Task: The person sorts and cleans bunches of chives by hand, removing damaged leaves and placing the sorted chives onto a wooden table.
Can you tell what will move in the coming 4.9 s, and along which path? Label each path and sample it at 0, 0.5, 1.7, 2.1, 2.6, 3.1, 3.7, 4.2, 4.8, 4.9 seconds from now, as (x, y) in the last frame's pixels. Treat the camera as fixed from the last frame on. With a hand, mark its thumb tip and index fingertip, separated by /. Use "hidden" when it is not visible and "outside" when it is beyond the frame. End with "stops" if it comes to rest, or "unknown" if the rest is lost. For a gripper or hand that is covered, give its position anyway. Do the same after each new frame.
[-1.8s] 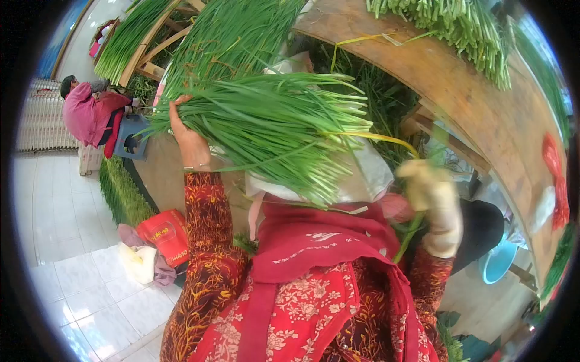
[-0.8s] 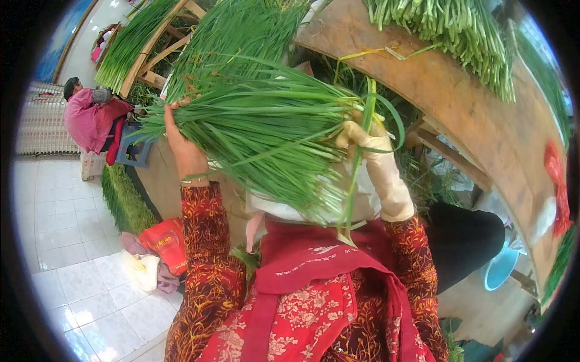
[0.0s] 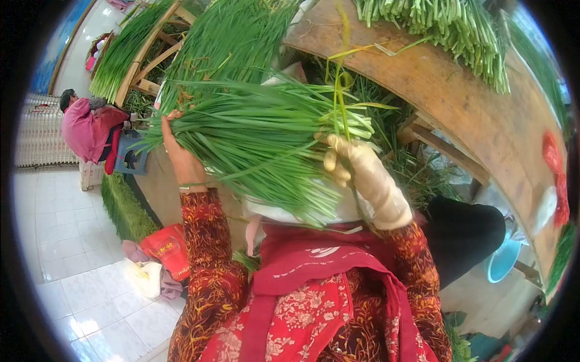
few yellowed, damaged chive leaves: (343, 122) (356, 156) (335, 150) (391, 177) hidden hidden hidden hidden hidden hidden
left hand: (163, 119)/(175, 115) (164, 118)/(173, 115) (181, 119)/(183, 107) (171, 124)/(179, 114) (163, 123)/(172, 117) (172, 129)/(176, 118) (175, 123)/(181, 114) (163, 128)/(175, 122) (171, 131)/(178, 122) (171, 134)/(175, 124)
right hand: (336, 137)/(321, 140) (362, 140)/(350, 150) (329, 150)/(325, 129) (388, 175)/(392, 169) (329, 121)/(340, 119) (379, 143)/(385, 141) (336, 143)/(334, 140) (331, 163)/(332, 150) (416, 145)/(412, 144) (410, 177)/(417, 171)

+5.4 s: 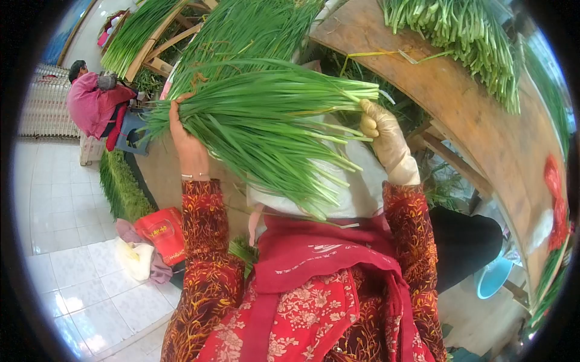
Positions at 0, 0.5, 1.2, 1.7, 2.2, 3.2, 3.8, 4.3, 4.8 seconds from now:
left hand: (173, 102)/(181, 98) (181, 103)/(191, 99) (177, 103)/(189, 96) (165, 104)/(174, 93) (178, 93)/(191, 85) (172, 95)/(186, 92) (192, 100)/(197, 86) (175, 97)/(192, 93) (175, 87)/(183, 90)
right hand: (365, 104)/(359, 112) (376, 129)/(373, 127) (377, 112)/(380, 95) (374, 64)/(366, 69) (417, 174)/(415, 178) (335, 158)/(341, 153) (405, 164)/(396, 170) (389, 160)/(395, 147) (341, 131)/(336, 135)

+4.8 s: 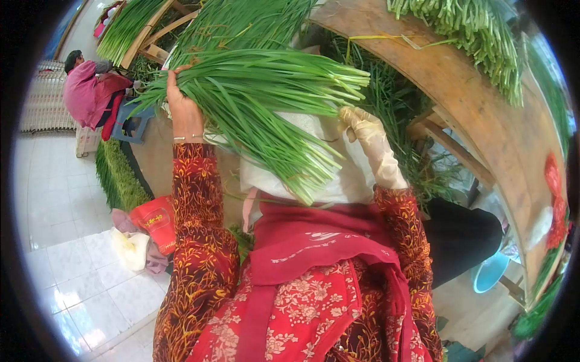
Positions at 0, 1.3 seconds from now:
left hand: (171, 69)/(179, 71) (183, 72)/(191, 63)
right hand: (341, 113)/(336, 118) (377, 136)/(377, 144)

